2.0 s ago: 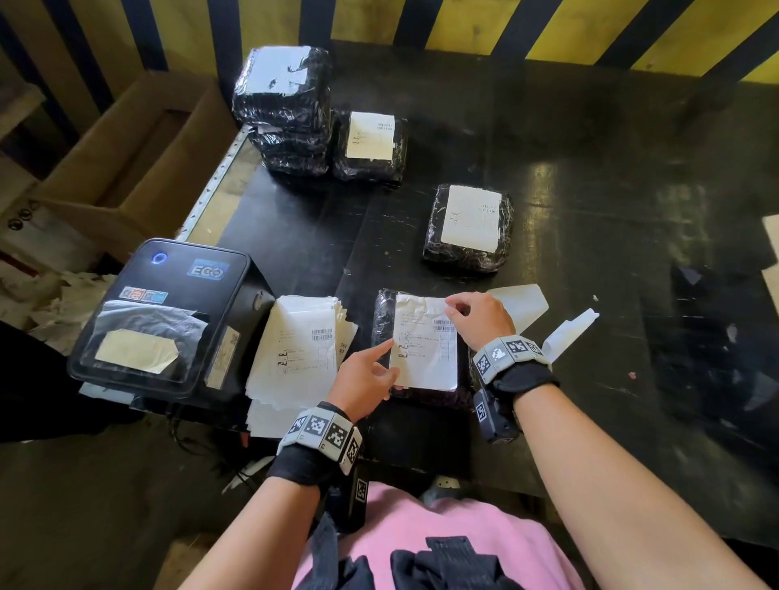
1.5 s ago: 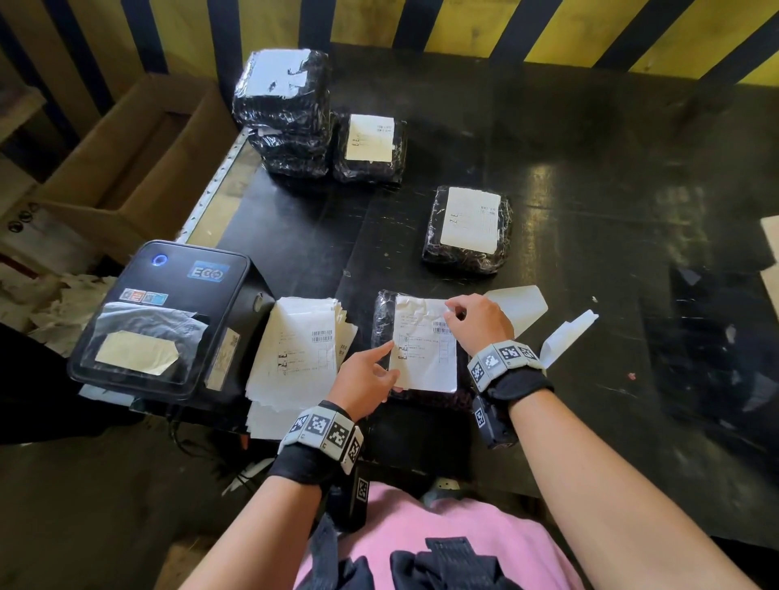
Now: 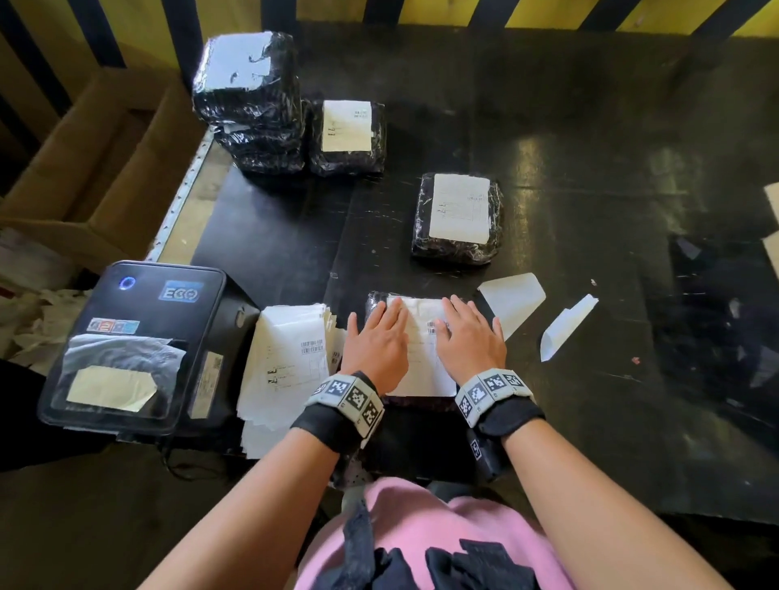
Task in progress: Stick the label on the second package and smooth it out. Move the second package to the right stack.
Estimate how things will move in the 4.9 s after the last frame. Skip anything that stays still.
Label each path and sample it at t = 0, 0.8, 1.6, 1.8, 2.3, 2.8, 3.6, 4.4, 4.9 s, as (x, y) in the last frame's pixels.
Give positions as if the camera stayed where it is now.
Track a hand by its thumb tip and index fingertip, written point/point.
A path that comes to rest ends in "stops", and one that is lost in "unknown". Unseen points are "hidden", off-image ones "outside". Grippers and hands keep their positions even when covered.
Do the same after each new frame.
black plastic-wrapped package: (416, 350) (416, 350) (416, 350) (416, 350) (416, 350) (415, 347) (417, 349) (404, 300) hidden
white shipping label: (421, 347) (412, 347) (412, 343) (413, 345) (417, 346) (418, 346) (418, 347) (398, 296) hidden
left hand: (401, 334)/(403, 302) (387, 326)/(398, 294) (389, 357)/(395, 325) (389, 359)/(396, 326) (402, 372)/(398, 328) (410, 385)/(396, 332) (389, 381)/(377, 347) (348, 351)/(344, 314) unknown
right hand: (442, 317)/(447, 293) (422, 311)/(420, 289) (408, 350)/(408, 323) (427, 362)/(431, 330) (436, 378)/(441, 346) (440, 387)/(452, 352) (449, 362)/(466, 365) (440, 332)/(455, 316) unknown

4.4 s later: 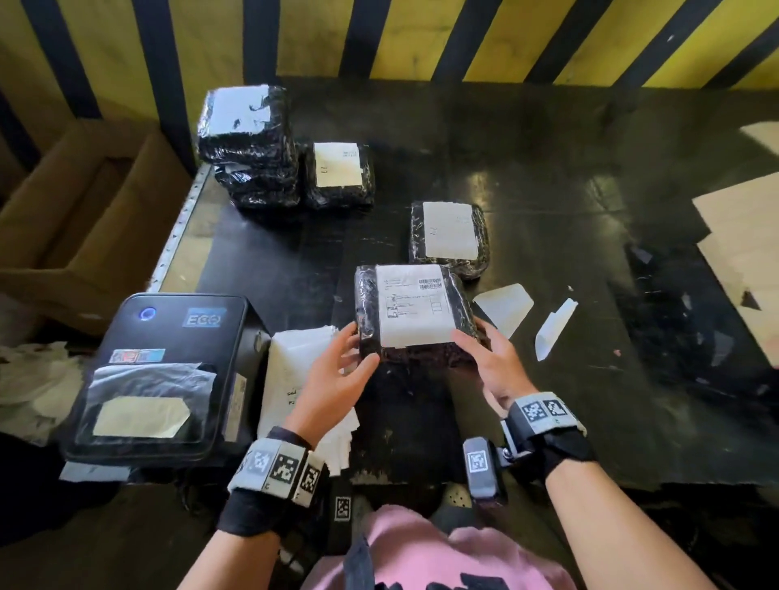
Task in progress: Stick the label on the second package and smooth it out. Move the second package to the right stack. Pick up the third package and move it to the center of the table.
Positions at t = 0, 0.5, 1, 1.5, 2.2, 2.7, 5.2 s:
black plastic-wrapped package: (414, 311) hidden hidden hidden (454, 207) stops
white shipping label: (414, 304) hidden hidden hidden (456, 199) stops
black plastic-wrapped package: (338, 174) (338, 174) (338, 174) (338, 174) hidden hidden (429, 373)

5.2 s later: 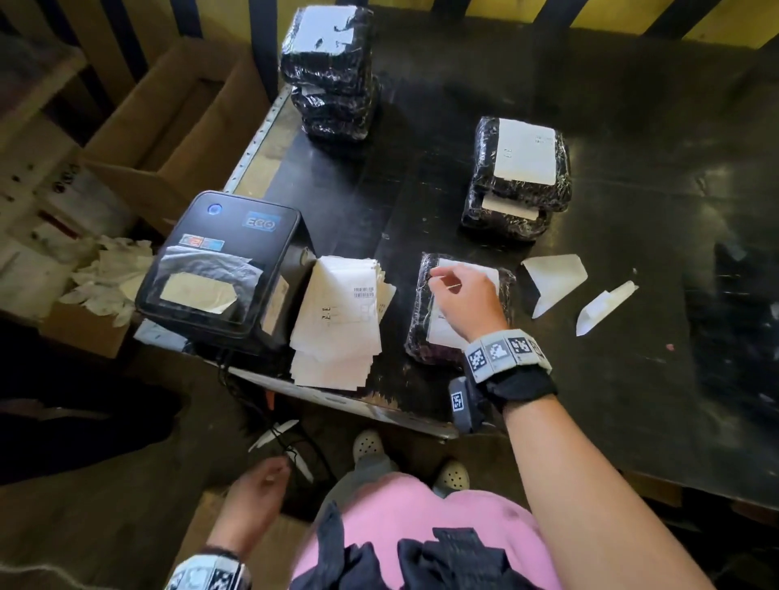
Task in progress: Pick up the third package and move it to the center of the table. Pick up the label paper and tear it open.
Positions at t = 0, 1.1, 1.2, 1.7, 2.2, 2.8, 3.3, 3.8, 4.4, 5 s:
white shipping label: (341, 304) (362, 284) (363, 276) (383, 247) (417, 239) (414, 243) (423, 283) (418, 239) (432, 222) (408, 208)
white label backing paper: hidden hidden hidden hidden hidden hidden hidden (449, 220) (467, 212) (512, 234)

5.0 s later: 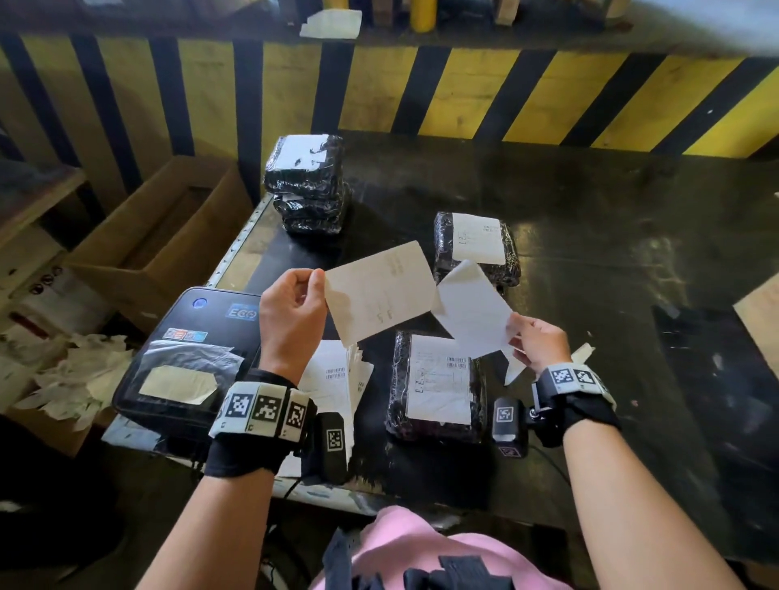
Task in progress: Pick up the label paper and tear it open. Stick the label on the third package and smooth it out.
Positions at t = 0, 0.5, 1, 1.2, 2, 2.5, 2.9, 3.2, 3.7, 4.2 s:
white shipping label: (380, 292) (361, 304) (410, 306) (420, 317) (439, 279) (444, 324) (454, 354) (447, 370) (442, 376) (441, 376)
white label backing paper: (472, 309) (558, 335) (557, 351) stops
left hand: (319, 271)/(324, 277) (342, 277)/(345, 283) (389, 286)/(387, 292) (408, 303)/(400, 304) (404, 336)/(367, 295) (412, 352)/(409, 336) (425, 386)/(418, 354) (422, 397)/(415, 366) (417, 401)/(410, 371) (415, 397)/(409, 369)
right hand: (511, 313)/(507, 320) (572, 323)/(562, 327) (464, 280)/(458, 291) (446, 258)/(444, 277) (469, 241)/(463, 247) (480, 275)/(477, 277) (486, 311)/(485, 313) (472, 331)/(471, 329) (465, 343)/(461, 341) (463, 344)/(459, 341)

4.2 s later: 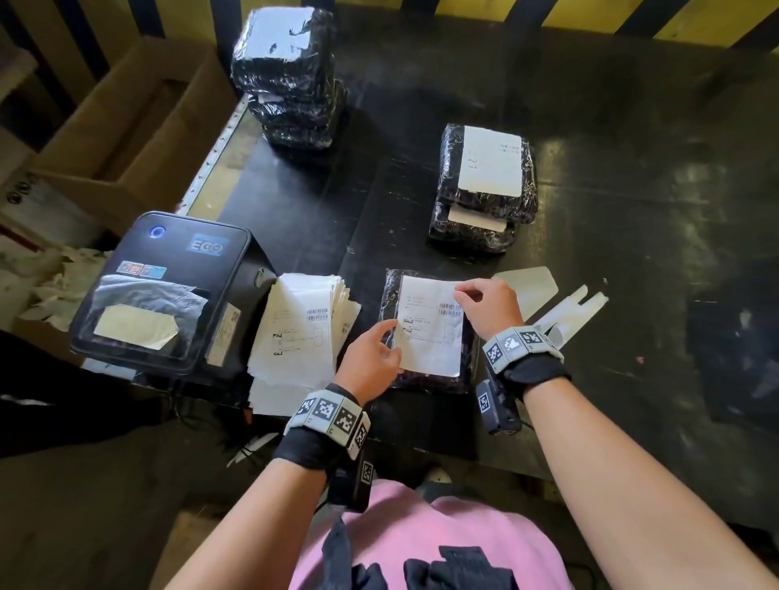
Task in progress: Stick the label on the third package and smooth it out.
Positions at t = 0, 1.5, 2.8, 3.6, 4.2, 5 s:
left hand: (400, 347)/(397, 316) (399, 354)/(396, 317) (405, 307)/(413, 277) (414, 321)/(429, 293) (401, 352)/(414, 329) (409, 363)/(406, 336)
right hand: (459, 290)/(456, 286) (451, 304)/(461, 279) (439, 309)/(443, 283) (451, 331)/(460, 308) (429, 356)/(430, 330) (451, 371)/(461, 344)

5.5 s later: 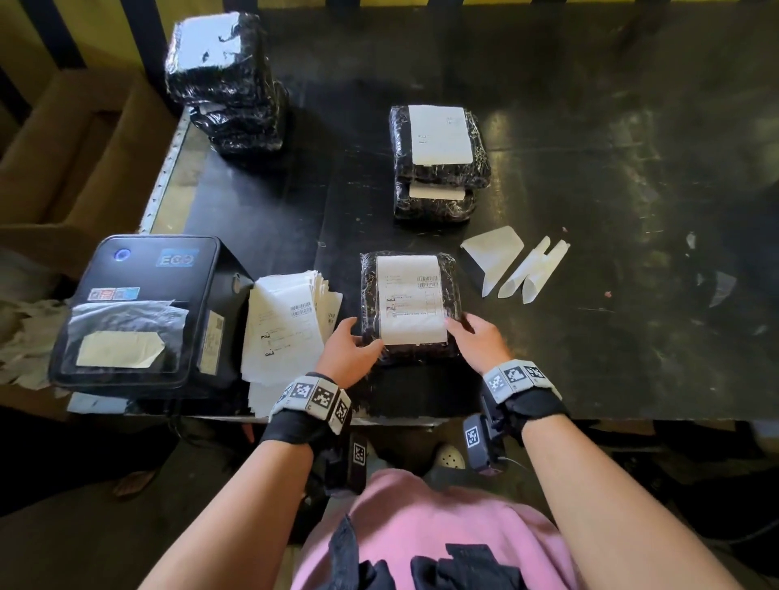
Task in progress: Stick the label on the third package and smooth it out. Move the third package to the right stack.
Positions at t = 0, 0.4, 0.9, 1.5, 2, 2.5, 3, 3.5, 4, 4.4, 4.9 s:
black plastic-wrapped package: (410, 305) (404, 301) hidden hidden hidden hidden (451, 105) stops
white shipping label: (411, 299) (400, 293) hidden hidden hidden hidden (452, 96) stops
right hand: (446, 317)/(446, 317) (424, 304)/(431, 308) unknown

